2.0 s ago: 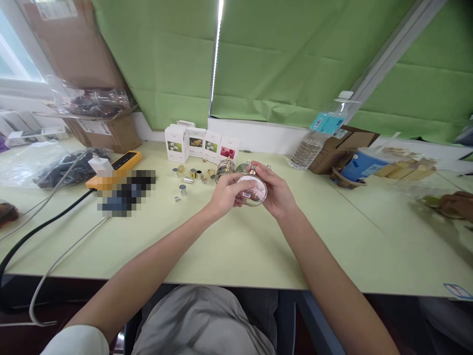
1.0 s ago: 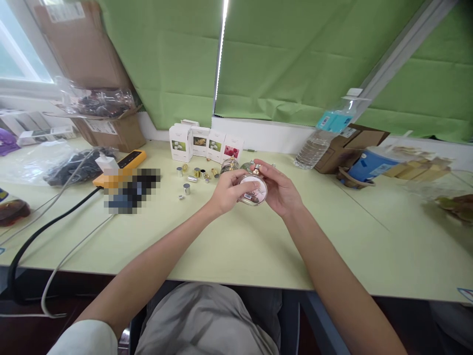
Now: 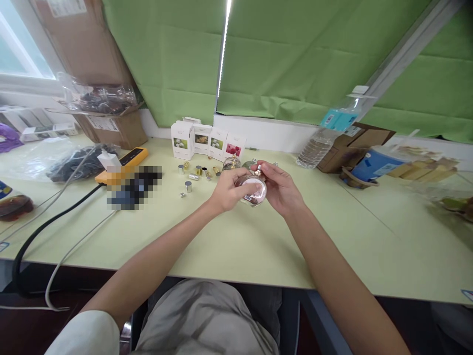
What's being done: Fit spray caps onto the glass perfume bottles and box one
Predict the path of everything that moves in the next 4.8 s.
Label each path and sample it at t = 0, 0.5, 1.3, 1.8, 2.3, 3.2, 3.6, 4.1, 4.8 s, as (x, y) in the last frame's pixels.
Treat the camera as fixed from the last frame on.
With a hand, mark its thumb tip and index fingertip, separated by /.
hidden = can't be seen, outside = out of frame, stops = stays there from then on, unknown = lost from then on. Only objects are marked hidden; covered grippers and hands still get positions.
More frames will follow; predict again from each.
round glass perfume bottle with pink label: (253, 189) (255, 189) (249, 182) (249, 181) (246, 183) stops
left hand: (261, 185)/(253, 187) (262, 186)/(254, 186) (258, 187)/(252, 183) (258, 188)/(254, 184) (253, 188)/(248, 183) (249, 189)/(244, 186) (251, 189)/(241, 189) (246, 189)/(242, 185) (254, 188)/(247, 181)
right hand: (263, 166)/(258, 164) (264, 165)/(261, 163) (264, 170)/(262, 163) (264, 172)/(261, 165) (260, 173)/(260, 170) (257, 173)/(257, 175) (258, 175)/(260, 178) (256, 176)/(257, 179) (252, 175)/(255, 167)

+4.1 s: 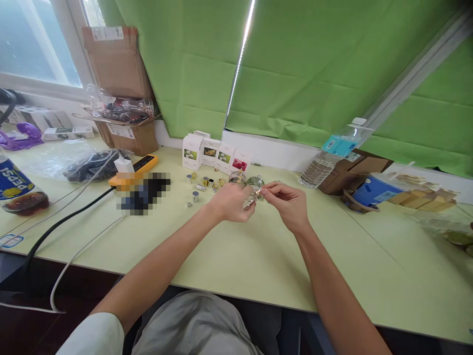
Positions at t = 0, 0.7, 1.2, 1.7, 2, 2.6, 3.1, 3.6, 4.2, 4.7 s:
round glass perfume bottle with pink label: (249, 200) (250, 199) (250, 201) (251, 202) (249, 203) (249, 205) (246, 206) (244, 206) stops
left hand: (252, 204)/(248, 200) (259, 203)/(252, 196) (251, 210)/(250, 201) (259, 193)/(256, 190) (254, 192)/(252, 194) (254, 193)/(256, 193) (257, 196)/(256, 196) (250, 195)/(255, 198) (251, 195)/(252, 196) (246, 191)/(250, 194)
right hand: (262, 193)/(264, 196) (258, 192)/(261, 184) (246, 205)/(253, 206) (243, 203)/(251, 205) (241, 204)/(247, 203) (243, 207)/(246, 208) (242, 208)/(241, 205) (241, 208)/(239, 204) stops

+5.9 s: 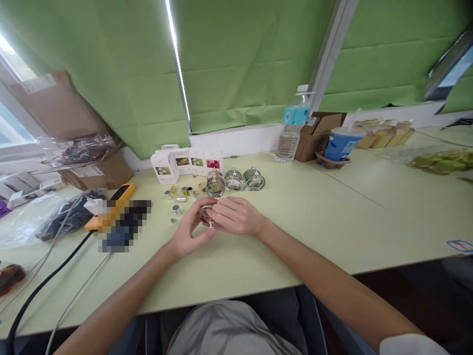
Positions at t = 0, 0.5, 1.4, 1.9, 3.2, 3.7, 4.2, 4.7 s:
left hand: (216, 231)/(216, 203) (222, 230)/(213, 197) (218, 226)/(213, 202) (215, 224)/(215, 202) (216, 219)/(211, 200) (215, 220)/(212, 200) (214, 222)/(215, 204) (211, 229)/(216, 203)
right hand: (212, 225)/(211, 218) (212, 214)/(202, 203) (209, 223)/(211, 216) (206, 224)/(209, 217) (208, 218)/(206, 207) (208, 219)/(205, 208) (208, 224)/(206, 213) (213, 227)/(202, 220)

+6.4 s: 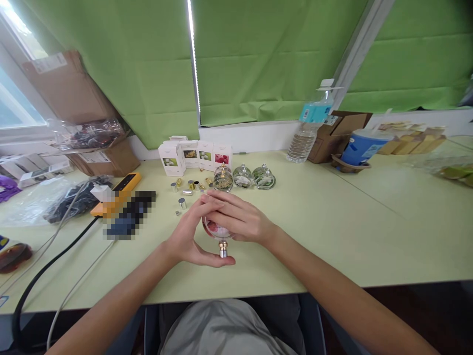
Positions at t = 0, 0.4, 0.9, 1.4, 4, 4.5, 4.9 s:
round glass perfume bottle with pink label: (218, 225) (215, 212) (216, 210) (216, 208) (221, 209) stops
silver cylindrical perfume cap: (182, 203) (182, 203) (182, 203) (182, 203) (182, 203) (188, 196) (193, 190)
left hand: (228, 264)/(220, 206) (223, 222)/(216, 201) (221, 214)/(217, 199) (223, 213)/(217, 203) unknown
right hand: (220, 226)/(205, 218) (215, 217)/(204, 204) (213, 216)/(203, 203) (215, 215)/(217, 210) (218, 221)/(221, 211) (222, 221)/(231, 209) (220, 221)/(230, 210)

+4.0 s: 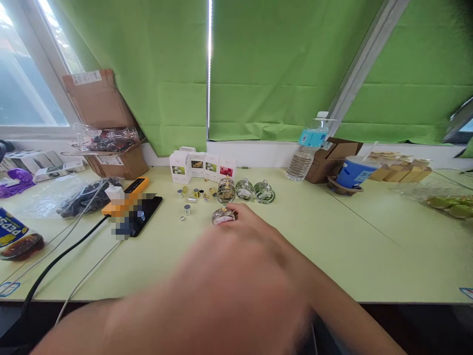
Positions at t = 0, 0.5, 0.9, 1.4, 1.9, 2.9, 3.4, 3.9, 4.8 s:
silver cylindrical perfume cap: (188, 209) (195, 202) (200, 197) (211, 191) (223, 202) (224, 206) stops
right hand: (221, 228)/(223, 219) (225, 229)/(233, 219) (223, 228)/(232, 219) (220, 230)/(226, 222) (217, 230)/(216, 220) (219, 227)/(221, 218) (216, 222)/(219, 217) (216, 226)/(225, 223) (226, 232)/(227, 221)

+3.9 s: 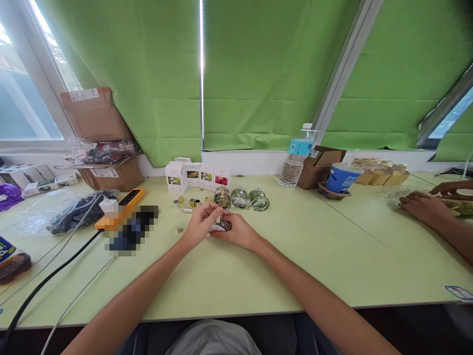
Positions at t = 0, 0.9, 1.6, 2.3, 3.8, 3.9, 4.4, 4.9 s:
round glass perfume bottle with pink label: (221, 226) (223, 228) (223, 229) (226, 235) (227, 230) (228, 230) (250, 206) (250, 206)
silver cylindrical perfume cap: (219, 216) (222, 215) (226, 217) (231, 221) (227, 220) (228, 218) (263, 193) (270, 195)
white perfume box with red flower picture: (222, 178) (222, 178) (222, 178) (222, 178) (224, 154) (223, 146) (229, 230) (232, 228)
left hand: (221, 210)/(221, 212) (231, 222)/(219, 220) (221, 215)/(217, 226) (227, 221)/(227, 229) (222, 139)/(228, 135) (216, 131)/(224, 129) (214, 223)/(232, 227) (238, 240)/(231, 227)
right hand: (213, 236)/(221, 232) (223, 241)/(224, 231) (231, 225)/(227, 218) (235, 240)/(231, 227) (226, 243)/(228, 236) (227, 242)/(230, 235) (249, 206)/(244, 205) (247, 211)/(241, 202)

